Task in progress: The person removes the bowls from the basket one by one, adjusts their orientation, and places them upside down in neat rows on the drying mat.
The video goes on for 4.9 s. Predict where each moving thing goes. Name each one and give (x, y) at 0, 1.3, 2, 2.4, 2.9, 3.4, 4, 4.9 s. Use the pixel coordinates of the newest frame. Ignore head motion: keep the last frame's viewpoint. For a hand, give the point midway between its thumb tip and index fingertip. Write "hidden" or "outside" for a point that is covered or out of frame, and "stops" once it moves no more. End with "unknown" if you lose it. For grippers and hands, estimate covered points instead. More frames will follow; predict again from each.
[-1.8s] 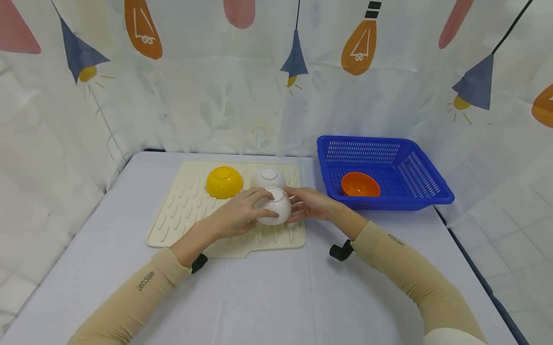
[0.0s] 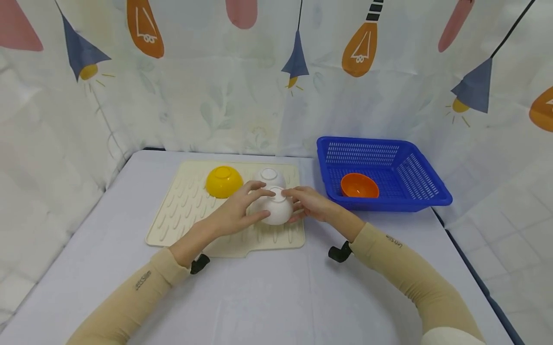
white bowl: (274, 207) (273, 203) (272, 203) (272, 203) (267, 203) (257, 204) (239, 206) (219, 210)
left hand: (262, 207) (263, 205) (260, 205) (260, 204) (256, 205) (243, 205) (221, 207) (202, 212)
right hand: (274, 195) (274, 193) (272, 200) (271, 197) (265, 203) (252, 203) (233, 205) (213, 211)

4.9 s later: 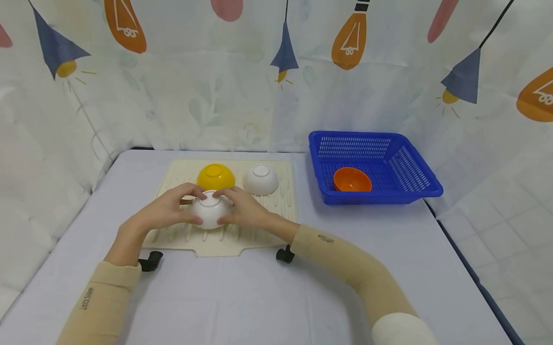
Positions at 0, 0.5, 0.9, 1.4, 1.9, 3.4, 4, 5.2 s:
left hand: (193, 212) (188, 216) (187, 217) (189, 216) (187, 206) (139, 195) (144, 201) (143, 202)
right hand: (204, 211) (202, 215) (203, 214) (211, 210) (233, 207) (270, 176) (291, 162) (339, 158)

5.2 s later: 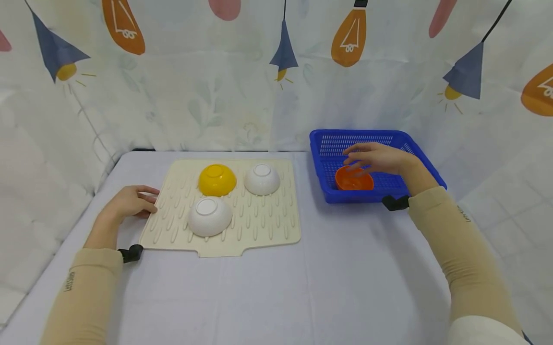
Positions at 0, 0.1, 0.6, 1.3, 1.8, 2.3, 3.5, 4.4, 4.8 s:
orange bowl: (354, 179) (354, 179) (354, 179) (354, 179) (354, 179) (351, 179) (350, 172) (342, 166) (332, 164)
right hand: (341, 156) (346, 155) (353, 157) (354, 162) (352, 170) (352, 175) (353, 164) (345, 156) (334, 154)

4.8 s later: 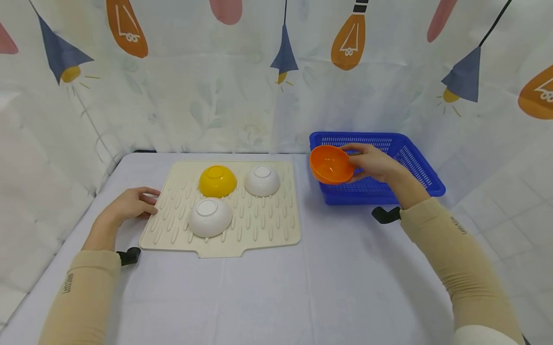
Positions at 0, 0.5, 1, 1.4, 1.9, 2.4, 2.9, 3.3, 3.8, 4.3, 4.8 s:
orange bowl: (332, 165) (313, 170) (294, 180) (285, 186) (277, 191) (278, 194) (277, 191) (270, 192) (266, 195) stops
left hand: (146, 204) (145, 204) (145, 204) (144, 201) (144, 196) (153, 179) (172, 169) (189, 166) (204, 171) (217, 172) (228, 177)
right hand: (333, 156) (314, 161) (294, 170) (287, 176) (278, 182) (279, 185) (279, 184) (273, 185) (269, 188) stops

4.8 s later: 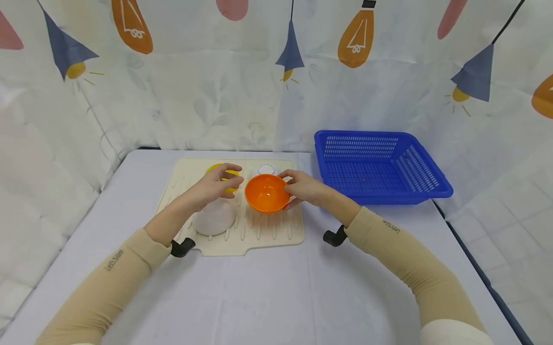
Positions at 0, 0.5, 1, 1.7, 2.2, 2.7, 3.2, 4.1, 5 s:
left hand: (232, 175) (241, 180) (242, 181) (244, 181) (247, 180) (246, 183) (248, 190) (258, 215) (260, 218)

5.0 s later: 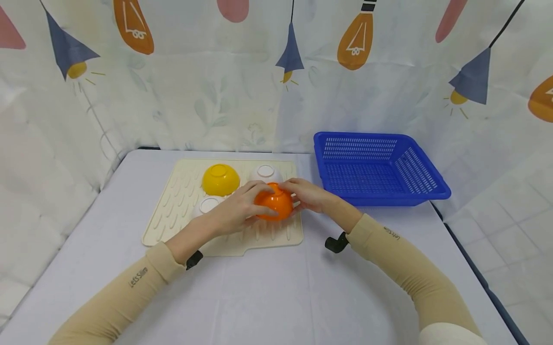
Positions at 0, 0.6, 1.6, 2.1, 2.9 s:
left hand: (260, 219) (262, 206) (256, 209) (254, 208) unknown
right hand: (269, 188) (270, 188) (270, 199) (265, 200) unknown

